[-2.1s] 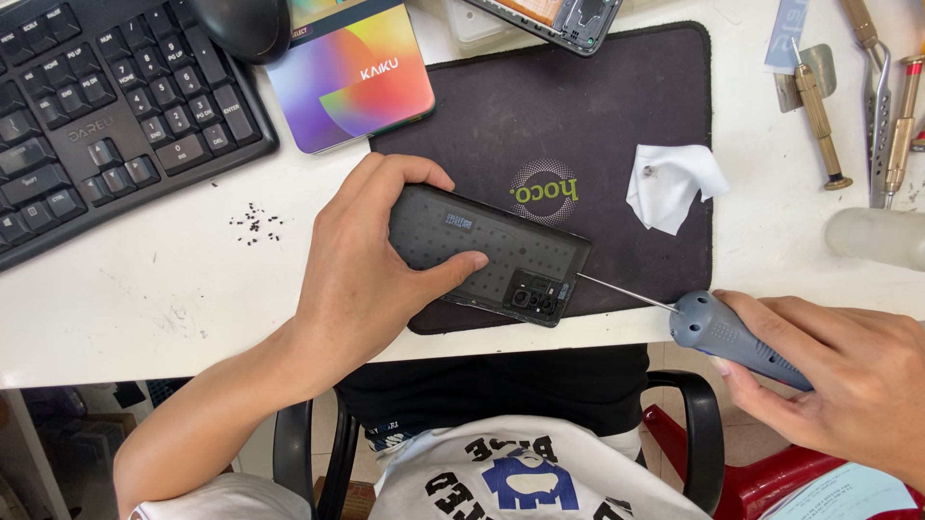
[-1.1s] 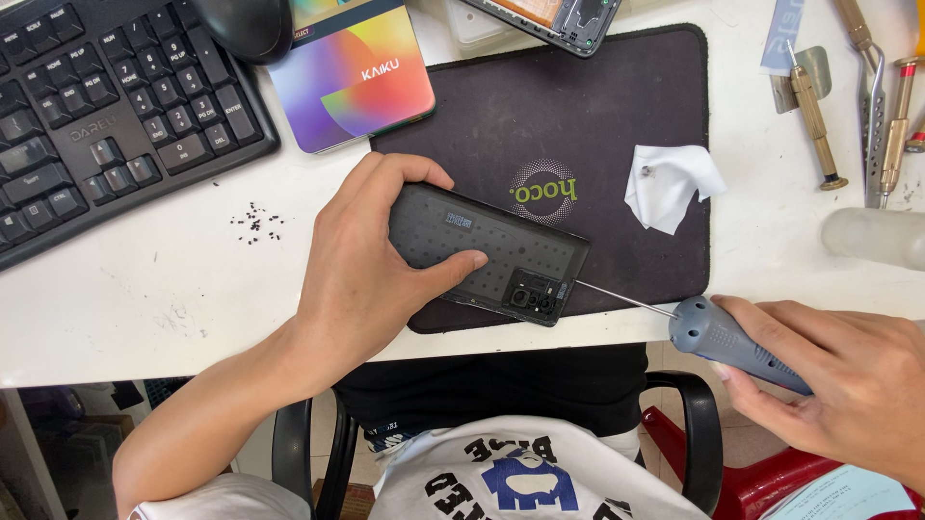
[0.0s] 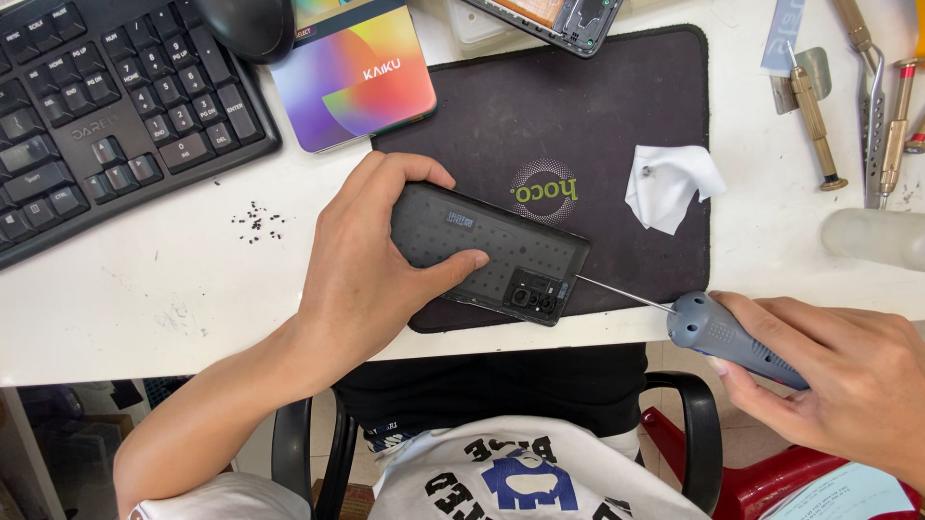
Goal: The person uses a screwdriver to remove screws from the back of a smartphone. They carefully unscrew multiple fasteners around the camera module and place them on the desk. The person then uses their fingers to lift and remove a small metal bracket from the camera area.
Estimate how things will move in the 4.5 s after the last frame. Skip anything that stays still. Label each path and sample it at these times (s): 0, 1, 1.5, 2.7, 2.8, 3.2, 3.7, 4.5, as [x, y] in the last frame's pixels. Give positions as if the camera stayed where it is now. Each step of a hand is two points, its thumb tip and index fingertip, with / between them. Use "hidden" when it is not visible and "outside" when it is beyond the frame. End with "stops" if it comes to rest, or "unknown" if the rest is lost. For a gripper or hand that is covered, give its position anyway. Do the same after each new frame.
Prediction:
black smartphone: [487, 251] [509, 264] [509, 264] [507, 223] [505, 225] [502, 229] stops
gray electric screwdriver tool: [723, 335] [687, 419] [700, 402] [732, 352] [732, 351] [730, 350] [730, 351] [725, 358]
left hand: [477, 259]/[446, 185] [593, 437]/[600, 415] [284, 324]/[303, 317] [541, 324]/[608, 227] [542, 324]/[606, 226] [541, 328]/[599, 231] stops
right hand: [724, 372]/[730, 305] [698, 451]/[682, 389] [703, 429]/[698, 372] [725, 386]/[734, 316] [726, 389]/[733, 316] [725, 391]/[734, 315] [724, 393]/[734, 318] [718, 401]/[728, 327]

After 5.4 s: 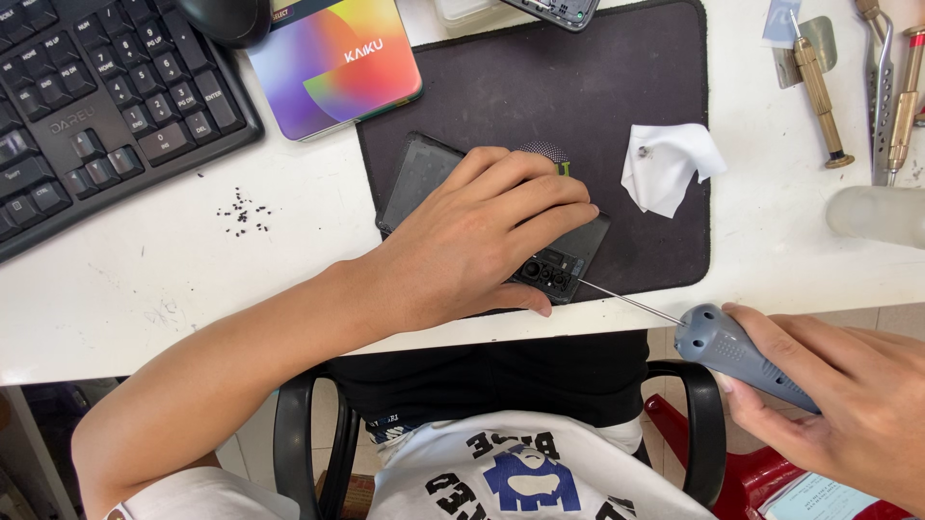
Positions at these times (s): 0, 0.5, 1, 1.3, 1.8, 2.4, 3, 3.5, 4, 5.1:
gray electric screwdriver tool: [730, 350] [727, 355] [724, 359] [720, 364] [720, 364] [717, 365] [720, 362] [753, 370] [650, 403] [705, 353]
right hand: [731, 390]/[730, 316] [732, 395]/[730, 319] [733, 399]/[729, 325] [732, 402]/[727, 326] [734, 404]/[726, 328] [727, 404]/[722, 327] [727, 402]/[726, 330] [748, 397]/[753, 329] [668, 435]/[635, 375] [700, 374]/[699, 323]

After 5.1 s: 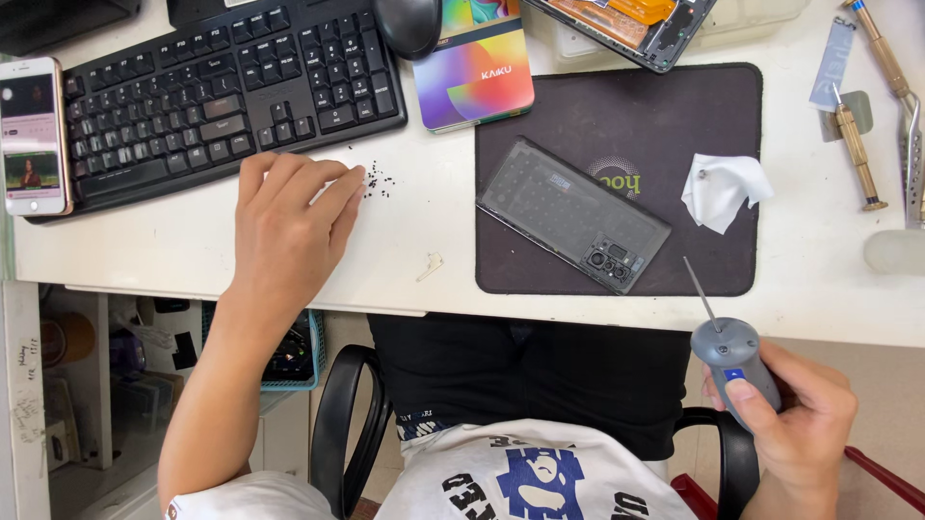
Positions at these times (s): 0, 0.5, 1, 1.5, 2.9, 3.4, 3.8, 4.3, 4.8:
gray electric screwdriver tool: [731, 361] [745, 359] [762, 371] [743, 357] [734, 360] [736, 365] [732, 361] stops
left hand: [348, 195]/[362, 169] [430, 224]/[457, 169] [583, 257]/[578, 186] [581, 242]/[557, 201] [576, 248]/[553, 210] stops
right hand: [726, 377]/[727, 337] [734, 373]/[748, 335] [750, 387]/[783, 344] [741, 382]/[765, 325] [732, 387]/[756, 333] [733, 393]/[759, 339] [731, 387]/[754, 337] [727, 390]/[752, 338] [723, 393]/[751, 340]

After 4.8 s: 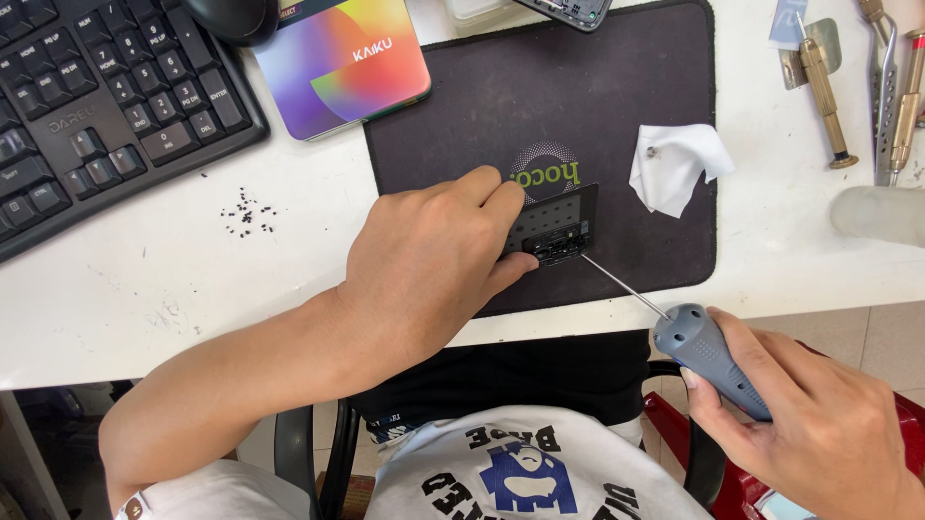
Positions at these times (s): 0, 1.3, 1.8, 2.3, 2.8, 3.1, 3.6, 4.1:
gray electric screwdriver tool: [701, 350] [695, 350] [680, 359] [682, 361] [673, 363] [664, 367] [658, 367] [654, 367]
right hand: [700, 384]/[727, 323] [694, 386]/[724, 325] [676, 391]/[708, 332] [675, 386]/[709, 333] [661, 388]/[693, 337] [653, 389]/[683, 344] [640, 382]/[676, 346] [638, 384]/[673, 345]

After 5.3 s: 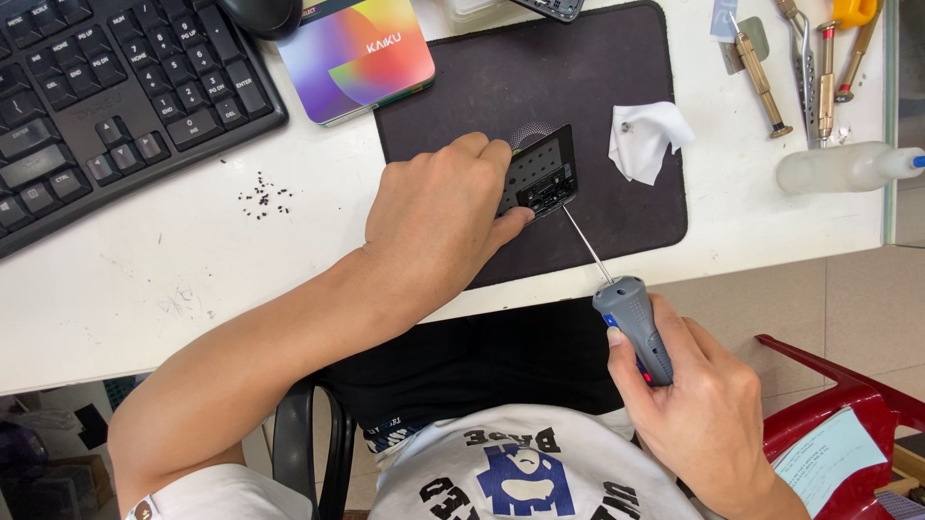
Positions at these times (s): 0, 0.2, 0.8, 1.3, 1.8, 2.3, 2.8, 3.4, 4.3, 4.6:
gray electric screwdriver tool: [630, 318] [629, 317] [627, 322] [625, 325] [620, 327] [616, 326] [613, 326] [612, 326] [612, 326] [741, 302]
right hand: [617, 335]/[645, 300] [616, 335]/[643, 299] [613, 339]/[638, 305] [613, 342]/[636, 302] [609, 346]/[631, 307] [604, 344]/[630, 301] [601, 345]/[626, 305] [599, 346]/[624, 307] [602, 348]/[625, 310] [716, 312]/[751, 277]

